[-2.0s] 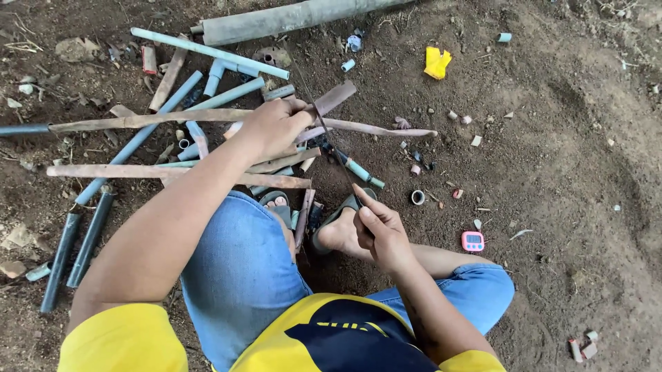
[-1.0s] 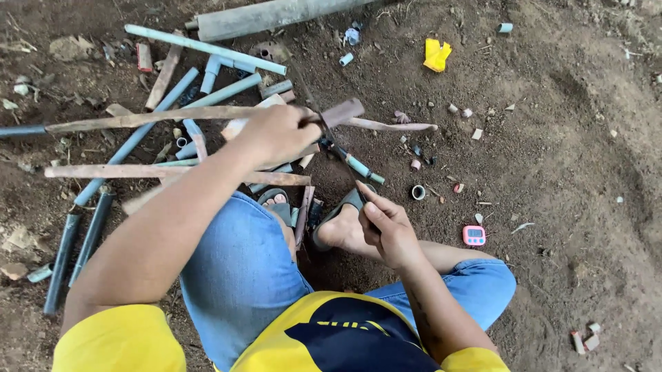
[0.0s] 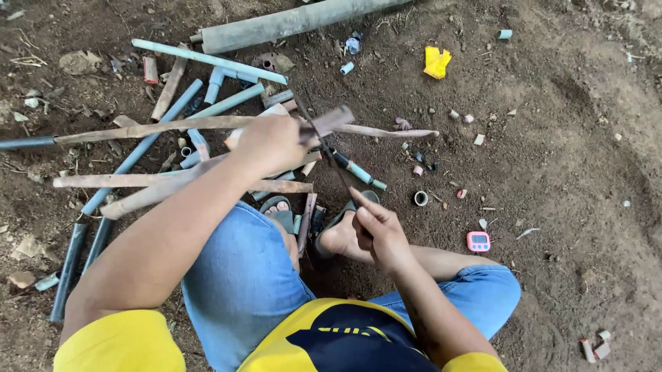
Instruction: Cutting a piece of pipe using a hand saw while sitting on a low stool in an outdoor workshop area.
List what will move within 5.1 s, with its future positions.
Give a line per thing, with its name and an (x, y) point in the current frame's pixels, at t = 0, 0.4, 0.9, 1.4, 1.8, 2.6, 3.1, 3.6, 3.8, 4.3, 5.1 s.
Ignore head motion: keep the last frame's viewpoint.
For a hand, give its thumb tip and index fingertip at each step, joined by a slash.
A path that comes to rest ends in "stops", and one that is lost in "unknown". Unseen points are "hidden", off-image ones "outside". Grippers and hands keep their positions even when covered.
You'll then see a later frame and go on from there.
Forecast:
hand saw with thin dark blade: (330, 155) (332, 164) (350, 157) (368, 150) (349, 138) (326, 150) (317, 152) (318, 154) (320, 150) (315, 158) (315, 148)
flattened mauve pipe: (222, 163) (306, 131) (339, 123) (318, 108) (320, 106) (297, 124) (296, 127) (296, 125) (298, 122) (280, 118) (291, 110)
left hand: (307, 152)/(292, 151) (308, 148)/(296, 143) (344, 140)/(324, 138) (324, 127)/(303, 121) (318, 129)/(298, 124) (302, 142)/(286, 128) (299, 147)/(286, 142) (296, 145)/(284, 145) (298, 141)/(285, 146) (290, 123)/(282, 113) (288, 128)/(273, 132)
right hand: (361, 211)/(354, 188) (356, 209)/(349, 188) (382, 193)/(381, 171) (372, 199)/(367, 177) (353, 209)/(356, 173) (351, 223)/(341, 209) (354, 219)/(344, 201) (353, 217)/(344, 198) (353, 215)/(345, 195) (346, 220)/(336, 199) (344, 208)/(338, 188)

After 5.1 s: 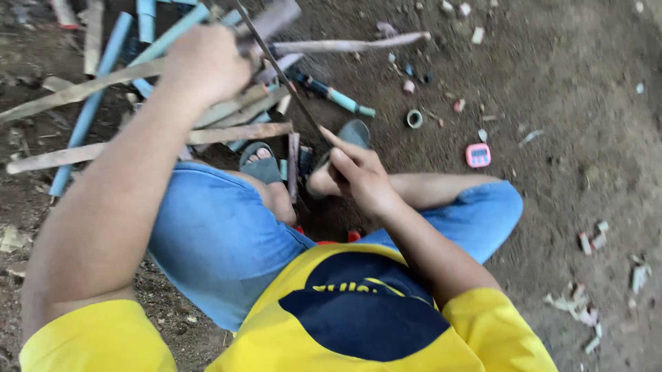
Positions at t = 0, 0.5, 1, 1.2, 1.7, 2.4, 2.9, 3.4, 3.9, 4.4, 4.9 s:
hand saw with thin dark blade: (288, 83) (289, 64) (294, 70) (294, 68) (289, 55) (294, 62) (290, 79) (285, 65) (289, 65) (290, 69) (292, 76)
flattened mauve pipe: (248, 36) (169, 117) (168, 114) (169, 117) (167, 116) (168, 111) (154, 112) (257, 39) (157, 113) stops
left hand: (250, 61)/(233, 70) (268, 81)/(256, 81) (273, 78)/(261, 81) (273, 85)/(257, 86) (274, 82)/(261, 82) (278, 84)/(262, 86) (262, 83)/(249, 83) (259, 72)/(246, 86) (271, 81)/(259, 83) stops
right hand: (334, 150)/(324, 127) (339, 137)/(326, 117) (338, 132)/(323, 113) (341, 134)/(328, 113) (336, 129)/(323, 108) (333, 125)/(321, 103) (331, 133)/(318, 112) (332, 131)/(318, 110) (331, 128)/(319, 106) (334, 134)/(322, 113) (336, 137)/(324, 117)

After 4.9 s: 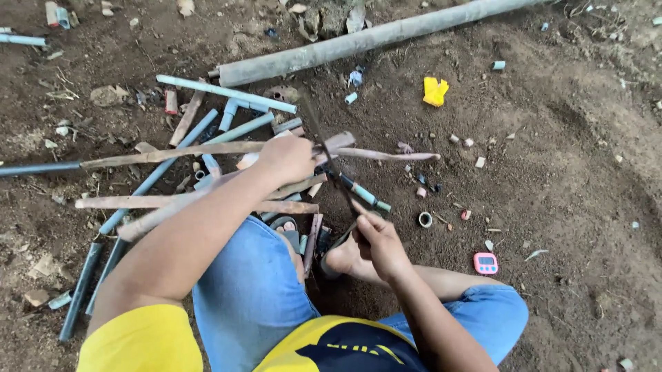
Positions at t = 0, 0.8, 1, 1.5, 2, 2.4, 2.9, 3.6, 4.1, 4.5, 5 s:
hand saw with thin dark blade: (333, 167) (333, 167) (334, 168) (330, 171) (327, 168) (309, 179) (352, 173) (345, 155) (370, 220) (367, 231) (331, 218)
flattened mauve pipe: (228, 180) (227, 179) (230, 179) (222, 185) (312, 143) (290, 164) (266, 150) (209, 189) (196, 194) (180, 180) (174, 175)
pale wooden block: (257, 157) (257, 157) (257, 157) (257, 157) (257, 157) (257, 157) (257, 157) (257, 157) (278, 111) (295, 104) (292, 117)
left hand: (314, 170)/(303, 168) (316, 170)/(304, 169) (316, 169)/(305, 170) (310, 170)/(299, 170) (301, 172)/(291, 170) (282, 182)/(276, 186) (263, 165)/(256, 164) (280, 170)/(261, 148) (276, 181)/(259, 150) (283, 167)/(268, 137) (282, 178)/(266, 139)
right hand: (360, 218)/(352, 201) (360, 217)/(351, 202) (359, 217)/(351, 199) (355, 218)/(348, 200) (354, 217)/(345, 200) (327, 248)/(328, 219) (354, 228)/(355, 218) (348, 188)/(345, 183) (374, 256)/(371, 251) (374, 248)/(374, 239) (345, 248)/(339, 232)

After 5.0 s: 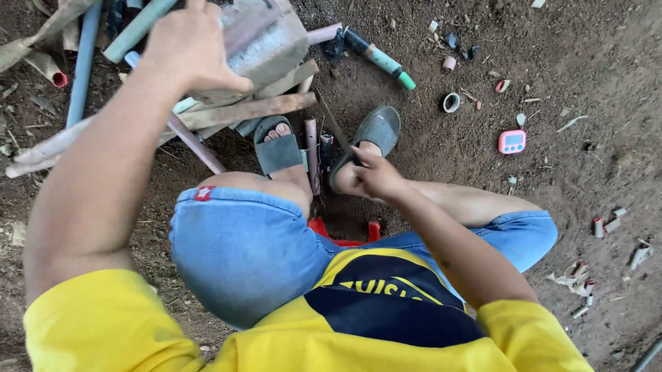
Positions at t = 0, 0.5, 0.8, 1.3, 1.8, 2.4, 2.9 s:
hand saw with thin dark blade: (335, 128) (340, 88) (388, 120) (359, 97) (334, 88) (328, 81) (321, 78)
flattened mauve pipe: (93, 126) (46, 129) (199, 90) (230, 111) (299, 78) (231, 102) (226, 110)
pale wooden block: (253, 46) (221, 47) (314, 76) (318, 94) stops
left hand: (257, 89)/(211, 19) (223, 89)/(173, 37) (303, 109)/(291, 49) (313, 118)/(314, 77) (301, 86)/(295, 79) (318, 87)/(307, 77) (307, 79)/(303, 77)
right hand: (358, 167)/(348, 144) (355, 143)/(347, 119) (389, 172)/(391, 150) (368, 153)/(368, 128) (354, 154)/(356, 121) (351, 154)/(350, 120) (357, 154)/(348, 118)

